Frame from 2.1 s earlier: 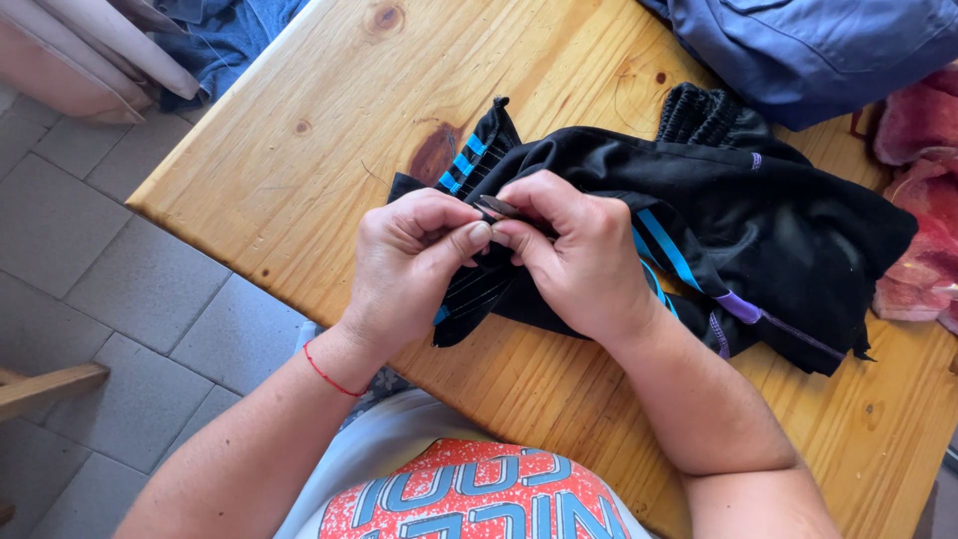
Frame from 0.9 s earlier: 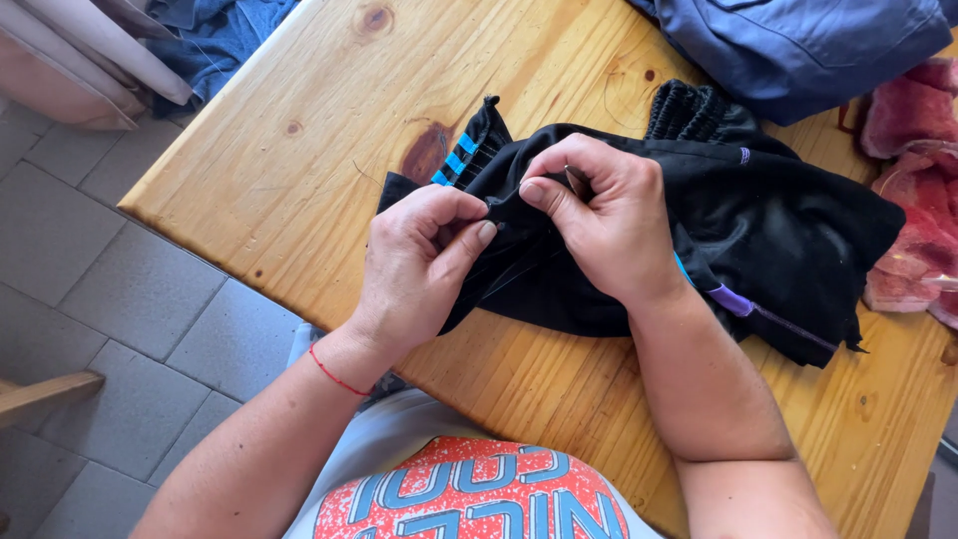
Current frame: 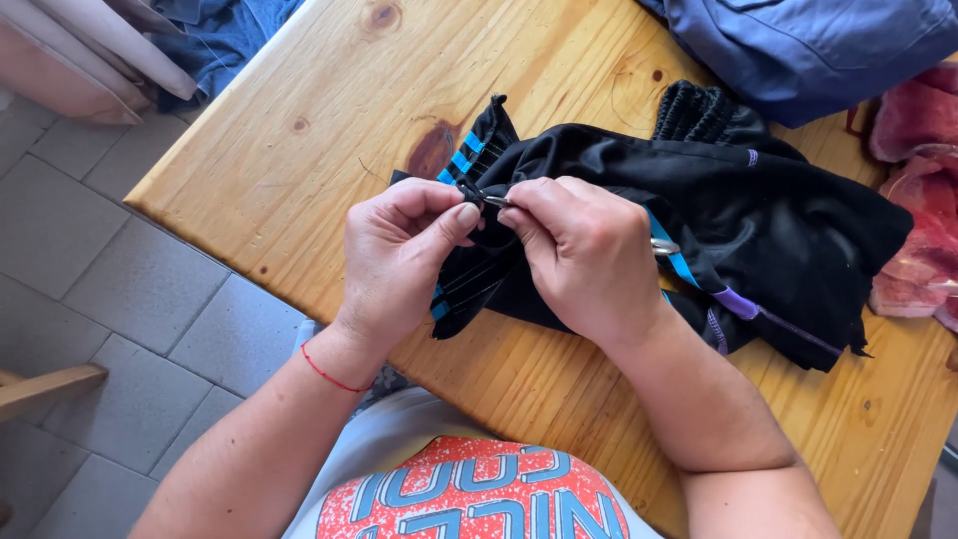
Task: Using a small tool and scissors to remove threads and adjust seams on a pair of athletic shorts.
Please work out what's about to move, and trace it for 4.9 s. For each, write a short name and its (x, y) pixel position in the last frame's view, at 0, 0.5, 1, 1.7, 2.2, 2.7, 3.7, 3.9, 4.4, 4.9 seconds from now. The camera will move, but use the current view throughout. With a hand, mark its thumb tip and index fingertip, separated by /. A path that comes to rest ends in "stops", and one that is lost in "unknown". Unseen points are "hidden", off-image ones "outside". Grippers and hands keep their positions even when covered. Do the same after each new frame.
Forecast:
small metal scissors: (504, 202) (500, 204) (500, 203) (496, 206) (502, 208) (503, 207) (501, 204) (507, 208) (574, 183) (552, 221)
left hand: (475, 211)/(470, 204) (479, 213)/(471, 205) (479, 214)/(472, 209) (480, 221)/(477, 217) (471, 214)/(469, 211) (473, 217)/(470, 215) (480, 211)/(476, 207) (483, 217)/(480, 216) (482, 224)/(473, 228) (479, 229)/(483, 227)
right hand: (509, 205)/(503, 207) (508, 204)/(501, 211) (508, 205)/(502, 211) (499, 204)/(492, 211) (509, 209)/(502, 210) (509, 209)/(500, 215) (495, 208)/(497, 214) (497, 205)/(498, 213) (516, 198)/(521, 152) (502, 231)/(539, 222)

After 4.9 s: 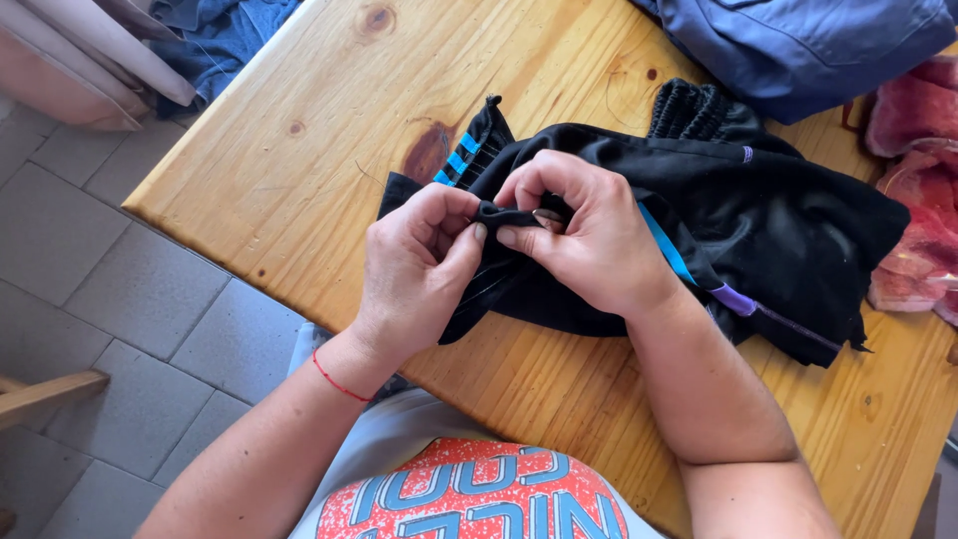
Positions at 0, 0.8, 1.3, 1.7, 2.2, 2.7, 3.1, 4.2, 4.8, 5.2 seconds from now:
small metal scissors: (548, 220) (555, 204) (523, 198) (511, 203) (493, 209) (494, 209) (494, 208) (544, 181) (562, 184) (565, 198)
left hand: (476, 229)/(480, 227) (484, 226)/(490, 212) (489, 233)/(487, 227) (470, 212)/(464, 211) (469, 213)/(466, 210) (470, 213)/(466, 210) (473, 216)/(470, 210) (485, 223)/(481, 224) (483, 223)/(480, 230) (487, 221)/(489, 206)
right hand: (498, 230)/(535, 221) (510, 191)/(513, 200) (493, 198)/(490, 191) (523, 190)/(502, 154) (501, 209)/(492, 213) (501, 207)/(492, 212) (504, 207)/(495, 215) (529, 187)/(518, 149) (506, 190)/(520, 189) (508, 208)/(515, 201)

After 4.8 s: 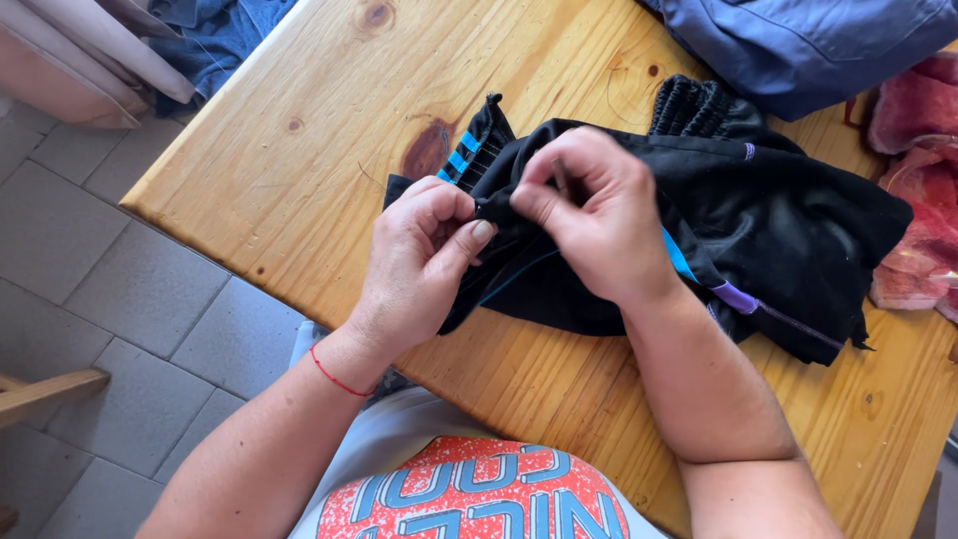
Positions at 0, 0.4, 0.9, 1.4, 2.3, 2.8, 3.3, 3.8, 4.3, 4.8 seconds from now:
small metal scissors: (563, 181) (566, 195) (551, 182) (542, 169) (507, 202) (511, 198) (518, 203) (506, 209) (520, 204) (504, 205)
left hand: (483, 220)/(481, 228) (487, 218)/(489, 203) (492, 230)/(487, 224) (476, 211)/(473, 209) stops
right hand: (506, 187)/(520, 186) (508, 205)/(515, 199) (502, 179)/(509, 184) (543, 162)/(515, 138) (509, 205)/(510, 218) (497, 196)/(500, 205) (512, 200)/(510, 209) (511, 210)/(510, 218) (514, 202)/(517, 218) (506, 205)/(512, 220)

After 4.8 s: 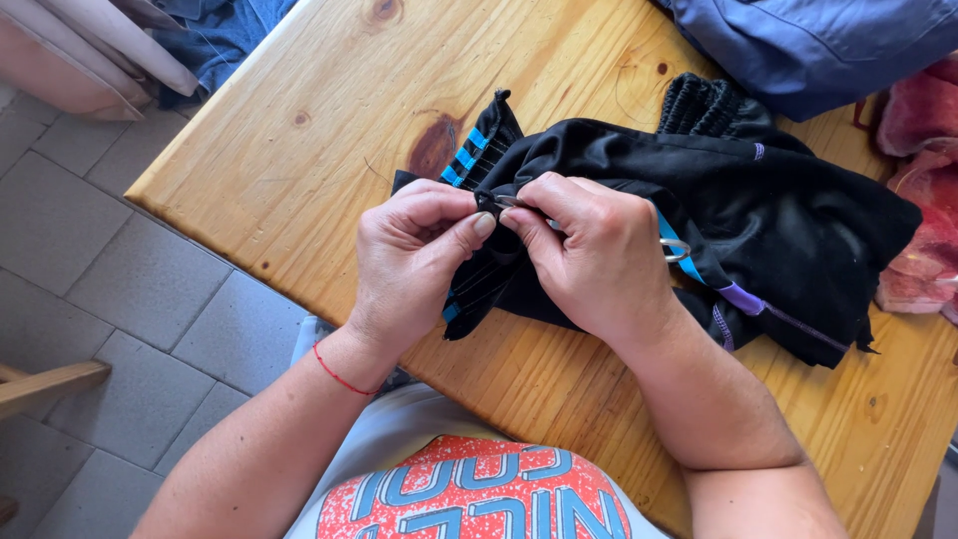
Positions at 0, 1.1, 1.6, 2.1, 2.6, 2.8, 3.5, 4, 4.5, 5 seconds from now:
small metal scissors: (512, 202) (520, 200) (518, 195) (497, 212) (578, 176) (541, 204) (584, 190) (578, 184) (534, 180) (517, 185)
left hand: (489, 214)/(485, 207) (495, 220)/(493, 221) (494, 222)/(489, 223) (501, 221)/(493, 223) (495, 217)/(492, 221) (493, 225)/(493, 225) (481, 208)/(494, 209) (499, 213)/(503, 211) (485, 206)/(487, 205) (484, 201)/(480, 186)
right hand: (514, 202)/(520, 217) (508, 202)/(505, 194) (511, 193)/(501, 192) (495, 212)/(490, 203) (523, 199)/(527, 142) (502, 227)/(485, 179) (517, 197)/(520, 193) (525, 188)/(522, 185) (509, 195)/(507, 161) (520, 192)/(517, 196)

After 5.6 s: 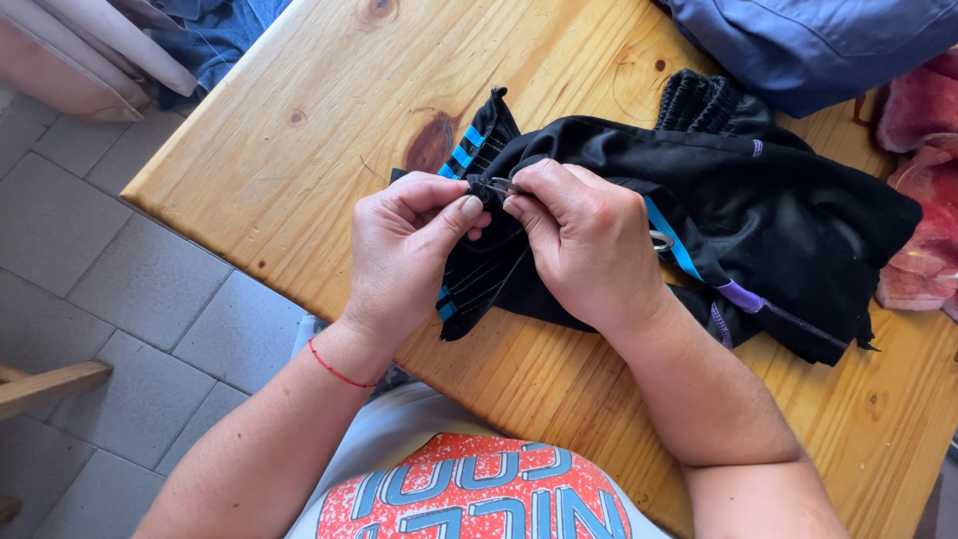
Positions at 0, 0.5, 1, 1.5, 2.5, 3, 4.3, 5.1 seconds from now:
small metal scissors: (510, 187) (509, 188) (511, 189) (513, 189) (516, 194) (554, 195) (556, 179) (559, 202)
left hand: (481, 204)/(477, 191) (480, 205)/(477, 192) (480, 205)/(478, 192) (480, 205)/(482, 195) (478, 208)/(481, 198) (482, 213)/(492, 204) (474, 196)/(490, 201) (485, 215)/(483, 189)
right hand: (512, 190)/(513, 200) (511, 192)/(514, 202) (511, 192)/(515, 204) (514, 188)/(517, 201) (510, 192)/(514, 206) (499, 204)/(497, 147) (512, 177)/(518, 188) (500, 209)/(507, 202)

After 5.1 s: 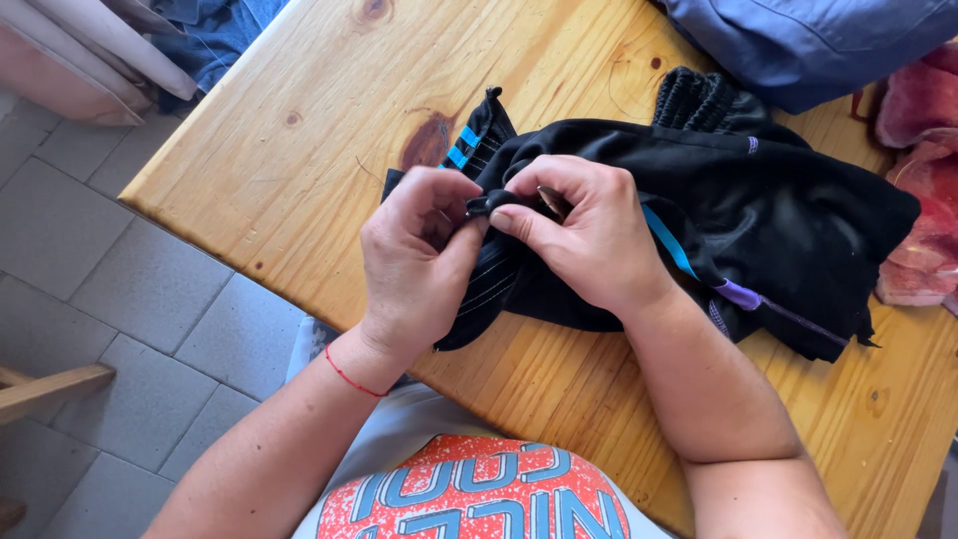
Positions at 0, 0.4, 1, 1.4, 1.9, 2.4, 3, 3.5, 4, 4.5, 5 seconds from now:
small metal scissors: (554, 202) (564, 199) (551, 205) (532, 184) (505, 196) (501, 196) (504, 197) (493, 198) (499, 198) (528, 178) (554, 184)
left hand: (481, 216)/(478, 189) (488, 199)/(489, 220) (485, 205)/(480, 201) (486, 209)/(489, 207) (472, 196)/(473, 192) (474, 201)/(476, 193) (477, 203)/(479, 198) (481, 206)/(482, 200) (479, 204)/(481, 198) (481, 207)/(485, 204) (484, 209)/(489, 208)
right hand: (495, 209)/(503, 203) (497, 196)/(531, 203) (496, 200)/(506, 196) (499, 192)/(502, 193) (506, 195)/(499, 194) (504, 193)/(506, 201) (495, 195)/(496, 204) (496, 194)/(496, 217) (506, 201)/(502, 204) (511, 185)/(518, 170) (501, 205)/(522, 198)

